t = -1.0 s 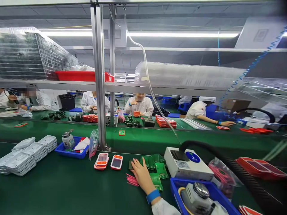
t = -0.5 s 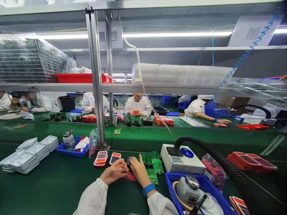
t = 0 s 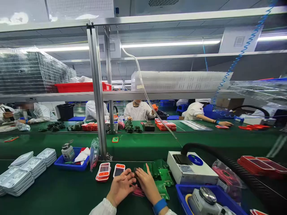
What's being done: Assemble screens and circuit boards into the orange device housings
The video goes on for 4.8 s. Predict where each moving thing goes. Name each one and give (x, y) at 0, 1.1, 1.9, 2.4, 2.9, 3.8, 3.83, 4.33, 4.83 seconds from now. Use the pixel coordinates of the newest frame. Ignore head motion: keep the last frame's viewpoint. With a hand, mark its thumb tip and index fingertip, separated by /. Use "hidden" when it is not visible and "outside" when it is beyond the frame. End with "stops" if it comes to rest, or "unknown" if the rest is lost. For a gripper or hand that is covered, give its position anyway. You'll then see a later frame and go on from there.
square LCD screen: (137, 171) (133, 181) (134, 183) (131, 182) (136, 186) stops
left hand: (127, 177)/(130, 171) (127, 177)/(135, 176) (129, 181)/(138, 179) (126, 180)/(138, 175) (132, 187)/(141, 180) (137, 191)/(142, 184) (137, 191)/(142, 184) (138, 195)/(142, 186) (137, 195)/(141, 187)
right hand: (140, 175)/(134, 172) (142, 177)/(140, 174) (141, 181)/(138, 181) (147, 181)/(144, 180) (145, 183)/(142, 182) (139, 186)/(136, 184) stops

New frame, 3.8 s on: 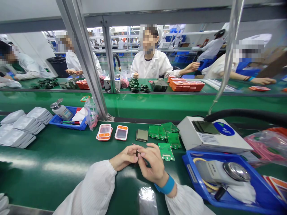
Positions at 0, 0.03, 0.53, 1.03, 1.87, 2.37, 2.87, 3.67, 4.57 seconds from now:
square LCD screen: (137, 153) (137, 153) (138, 155) (137, 154) (136, 162) (136, 160) (137, 158) (136, 167) (139, 168)
left hand: (138, 161)/(145, 150) (138, 161)/(145, 151) (140, 163)/(145, 151) (139, 162)/(143, 151) (135, 159)/(143, 158) (139, 159)/(141, 161) (132, 152)/(145, 156) (124, 169)/(145, 158) (128, 170)/(148, 161)
right hand: (142, 155)/(138, 156) (142, 155)/(138, 156) (143, 156)/(138, 155) (143, 156)/(137, 154) (141, 151)/(134, 146) unknown

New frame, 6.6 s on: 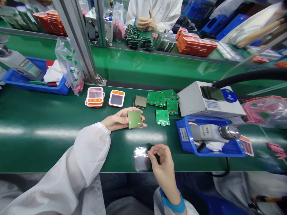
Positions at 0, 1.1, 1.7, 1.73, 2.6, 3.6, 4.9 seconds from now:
square LCD screen: (135, 119) (134, 119) (133, 130) (134, 131) (151, 181) (182, 155) (214, 190)
orange device housing: (117, 98) (117, 98) (117, 98) (117, 98) (115, 98) (147, 123) (179, 182)
left hand: (129, 121)/(142, 112) (128, 119)/(141, 113) (126, 117)/(142, 123) (127, 118)/(143, 124) (116, 112)/(124, 89) (150, 136)/(149, 107) (177, 169)/(180, 180)
right hand: (150, 151)/(154, 148) (128, 174)/(129, 155) (149, 144)/(126, 112) (148, 144)/(126, 114) (170, 186)/(146, 159) (190, 150)/(171, 142) (218, 184)/(213, 179)

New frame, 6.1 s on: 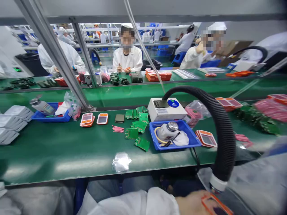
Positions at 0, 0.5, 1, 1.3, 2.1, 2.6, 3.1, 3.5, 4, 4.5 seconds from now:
square LCD screen: outside (213, 210) (134, 165) (124, 161) (126, 155) (127, 157) (126, 165) (128, 167) (127, 169) (121, 167)
orange device housing: (216, 206) (151, 186) (120, 164) (120, 161) (124, 154) (125, 155) (126, 164) (127, 165) (129, 167) (122, 165)
left hand: (208, 188)/(225, 212) (144, 203)/(153, 166) (117, 168)/(117, 153) (115, 168)/(121, 152) (116, 158)/(122, 146) (116, 153)/(125, 146) (118, 153)/(129, 149) (123, 155)/(133, 151) (121, 153)/(131, 150) (121, 164)/(128, 149)

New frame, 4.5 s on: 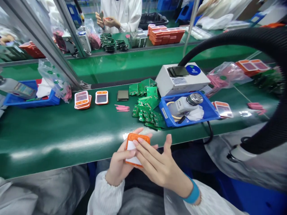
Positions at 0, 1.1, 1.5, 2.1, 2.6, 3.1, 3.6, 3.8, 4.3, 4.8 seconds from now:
square LCD screen: (136, 153) (107, 158) (107, 156) (112, 159) (114, 162) (125, 173) (130, 179) stops
orange device housing: (137, 150) (106, 155) (106, 154) (111, 156) (114, 159) (124, 170) (130, 175) (130, 175) (131, 175) (131, 173)
pink connector strip: hidden hidden hidden hidden (122, 114) (124, 154) (125, 165) (126, 166) (125, 166) (130, 165)
left hand: (137, 151)/(142, 131) (107, 151)/(106, 140) (108, 152)/(107, 141) (113, 154)/(112, 144) (116, 157)/(115, 144) (128, 167)/(126, 151) (135, 172)/(132, 156) (135, 172)/(132, 157) (137, 172)/(133, 157) (129, 159)/(133, 157)
right hand: (137, 162)/(134, 153) (127, 108)/(124, 110) (123, 106)/(121, 108) (122, 108)/(121, 108) (123, 113)/(119, 113) (135, 150)/(130, 157) (142, 162)/(134, 166) (144, 165)/(135, 167) (142, 166)/(133, 169) (140, 162)/(133, 166)

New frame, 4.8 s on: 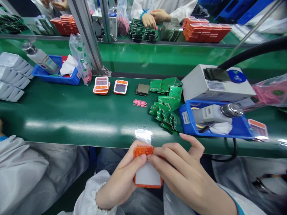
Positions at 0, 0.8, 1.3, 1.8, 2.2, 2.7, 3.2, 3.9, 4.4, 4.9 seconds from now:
square LCD screen: (148, 172) (143, 161) (144, 153) (147, 147) (145, 139) (142, 138) (125, 132) (135, 145) (143, 150) (143, 153)
orange device housing: (148, 167) (143, 158) (143, 150) (146, 144) (144, 136) (141, 136) (123, 130) (136, 141) (143, 146) (143, 150)
pink connector strip: (147, 158) (145, 148) (142, 142) (145, 137) (142, 130) (139, 130) (122, 124) (133, 135) (140, 141) (141, 144)
green circuit board: hidden hidden (178, 122) (195, 117) (177, 129) (163, 135) (150, 126) (149, 135) (155, 145) (155, 150)
left hand: (148, 153)/(151, 152) (143, 147)/(146, 143) (141, 152)/(146, 135) (145, 146)/(150, 130) (145, 137)/(146, 124) (141, 134)/(142, 122) (122, 128)/(123, 116) (133, 139)/(138, 127) (146, 147)/(150, 132) (147, 149)/(154, 134)
right hand: (162, 159)/(150, 161) (167, 139)/(164, 137) (187, 128)/(180, 119) (208, 125)/(207, 118) (191, 132)/(192, 126) (174, 133)/(170, 129) (162, 123)/(159, 119) (160, 127)/(156, 122) (161, 132)/(154, 130) (161, 164)/(165, 134)

